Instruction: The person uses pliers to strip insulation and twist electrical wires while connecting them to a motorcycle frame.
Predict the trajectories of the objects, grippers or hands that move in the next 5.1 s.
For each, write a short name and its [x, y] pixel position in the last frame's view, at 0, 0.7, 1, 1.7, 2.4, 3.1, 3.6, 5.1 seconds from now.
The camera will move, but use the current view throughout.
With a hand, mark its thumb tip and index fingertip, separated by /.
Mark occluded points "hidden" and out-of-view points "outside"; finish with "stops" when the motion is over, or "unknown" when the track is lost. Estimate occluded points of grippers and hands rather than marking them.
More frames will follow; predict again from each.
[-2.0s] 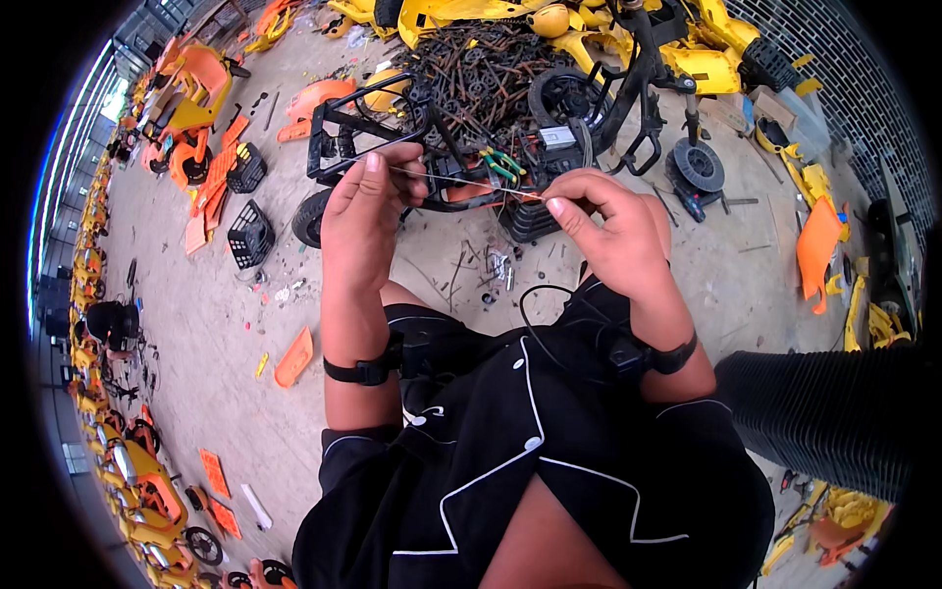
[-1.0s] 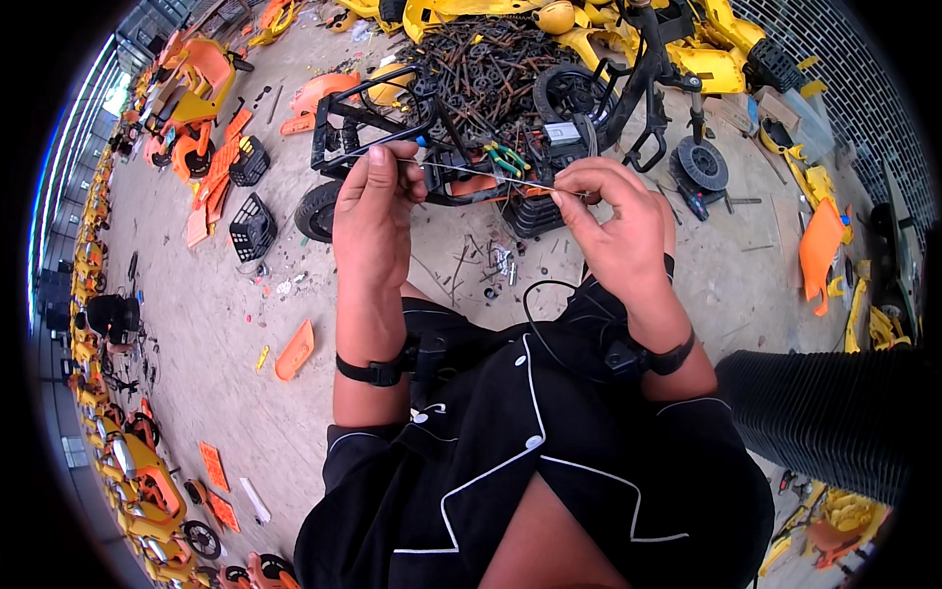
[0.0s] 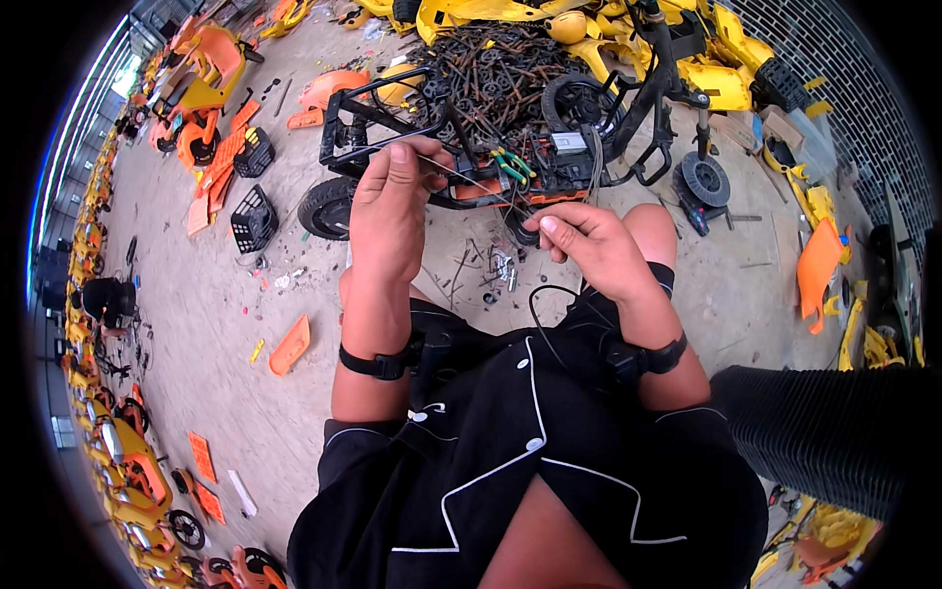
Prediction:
thin silver wire: [471, 181] [479, 177] [480, 177] [469, 176] [438, 196] [443, 194] [437, 202] [429, 213]
left hand: [394, 147]/[435, 148] [392, 147]/[432, 147] [389, 147]/[429, 144] [388, 148]/[429, 139] [503, 209]/[505, 203] [496, 195]/[499, 188] [498, 202]/[501, 196] [487, 220]/[488, 215]
right hand: [544, 225]/[529, 228] [558, 218]/[570, 209] [568, 216]/[581, 211] [567, 214]/[584, 211] [532, 217]/[518, 236] [520, 211]/[520, 212] [521, 209]/[516, 217] [497, 244]/[509, 236]

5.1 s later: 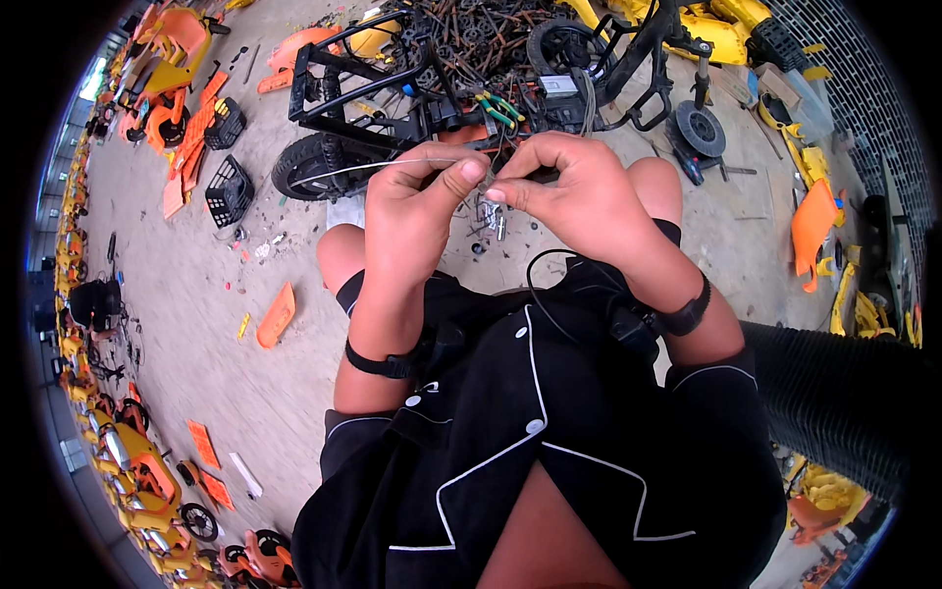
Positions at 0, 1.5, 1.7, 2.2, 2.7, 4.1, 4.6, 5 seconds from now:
thin silver wire: [412, 161] [433, 151] [438, 158] [432, 158] [434, 150] [448, 136] stops
left hand: [482, 165]/[482, 160] [460, 157]/[462, 163] [462, 162]/[465, 168] [458, 160]/[459, 164] [457, 156]/[459, 161] [471, 141]/[472, 148] stops
right hand: [494, 192]/[508, 183] [471, 167]/[465, 171] [471, 174]/[466, 187] [470, 180]/[477, 178] [466, 168]/[463, 177] [473, 159]/[479, 161] stops

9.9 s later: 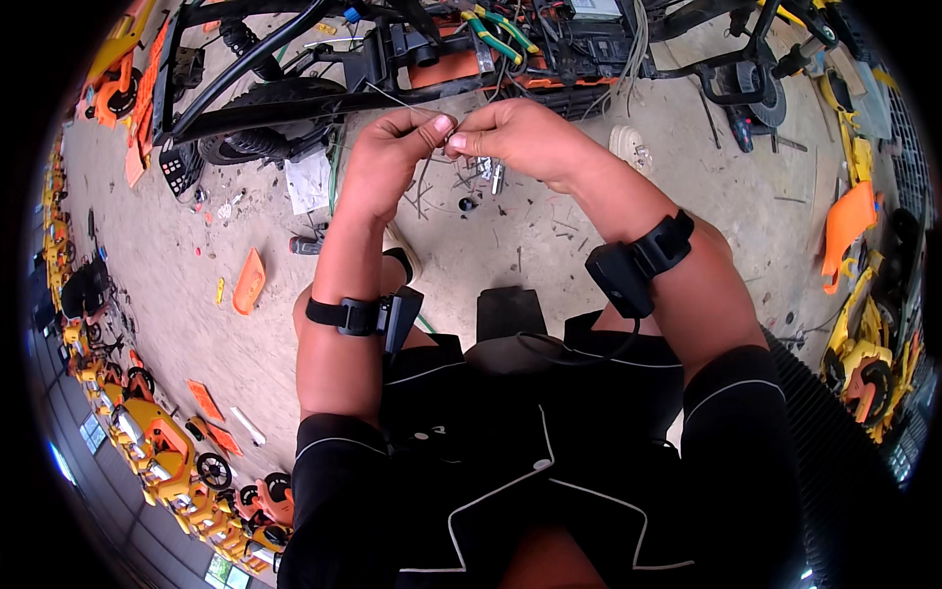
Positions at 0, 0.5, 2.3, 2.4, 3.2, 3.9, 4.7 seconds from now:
thin silver wire: [424, 113] [424, 115] [425, 108] [424, 104] [477, 122] [432, 79] [411, 79]
left hand: [447, 120]/[454, 127] [436, 116]/[442, 120] [394, 94]/[410, 87] [382, 88]/[400, 81] [478, 130]/[493, 125] [417, 108]/[434, 92] [367, 72]/[388, 66]
right hand: [451, 143]/[451, 147] [461, 157]/[479, 141] [459, 139]/[470, 133] [459, 133]/[467, 129] [484, 71]/[467, 78] [510, 58]/[500, 65] [468, 113]/[459, 123]

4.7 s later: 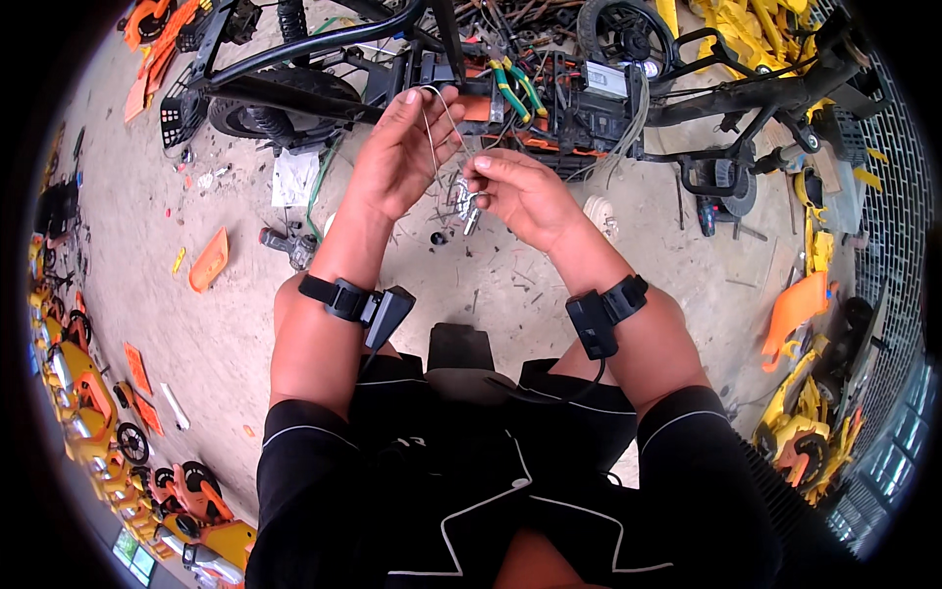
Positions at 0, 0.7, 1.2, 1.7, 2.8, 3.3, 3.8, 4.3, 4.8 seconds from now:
thin silver wire: [445, 115] [457, 138] [456, 139] [462, 143] [459, 153] [454, 150] [447, 159] stops
left hand: [409, 95]/[428, 97] [430, 105]/[448, 112] [431, 110]/[450, 116] [440, 114]/[457, 125] [429, 107]/[472, 115] [429, 110]/[463, 113] [427, 113]/[451, 116] [423, 113]/[446, 121] [416, 110]/[440, 114]
right hand: [483, 160]/[471, 166] [461, 164]/[452, 172] [459, 164]/[451, 173] [459, 170]/[453, 176] [463, 173]/[459, 183] [457, 178]/[454, 188] [451, 186]/[449, 194] stops

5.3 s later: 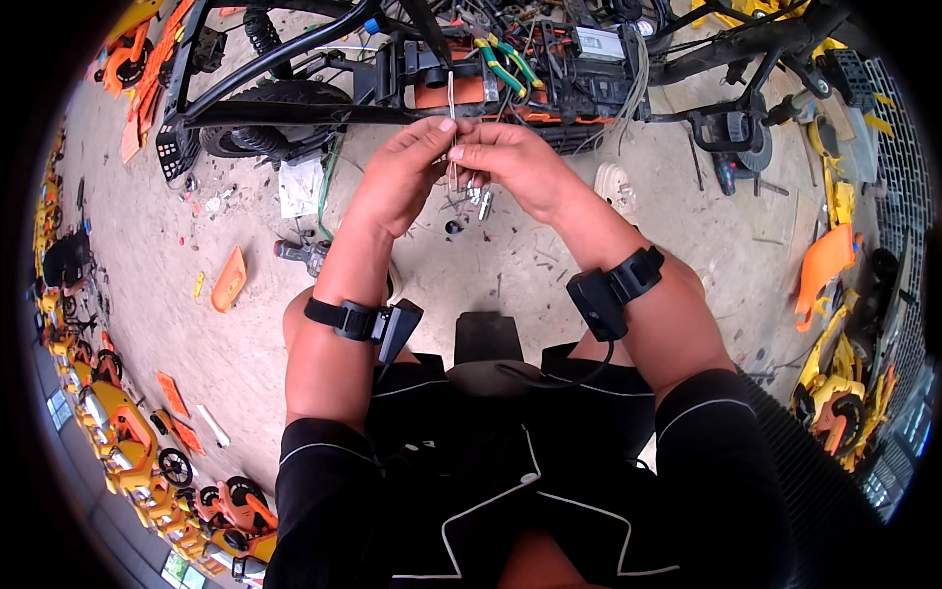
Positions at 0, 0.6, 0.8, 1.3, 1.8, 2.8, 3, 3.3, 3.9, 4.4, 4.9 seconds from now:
thin silver wire: [452, 121] [478, 135] [479, 132] [481, 122] [480, 122] [469, 129] [470, 131] [466, 123] [466, 127] [465, 131] [445, 110]
left hand: [442, 121]/[469, 128] [470, 148]/[479, 162] [465, 144]/[477, 158] [462, 139]/[469, 146] [463, 144]/[462, 146] [435, 146]/[450, 159] [436, 145]/[451, 161] [437, 136]/[441, 144] [435, 141]/[430, 142] [431, 140]/[427, 135] [424, 133]/[431, 144]
right hand: [456, 151]/[448, 161] [491, 107]/[478, 105] [502, 97]/[488, 96] [518, 86]/[508, 88] [520, 87]/[517, 99] [519, 106]/[507, 85] [518, 113]/[516, 101] [515, 119]/[523, 122] [511, 116]/[519, 132] [515, 119]/[530, 139] [530, 73]/[508, 92]

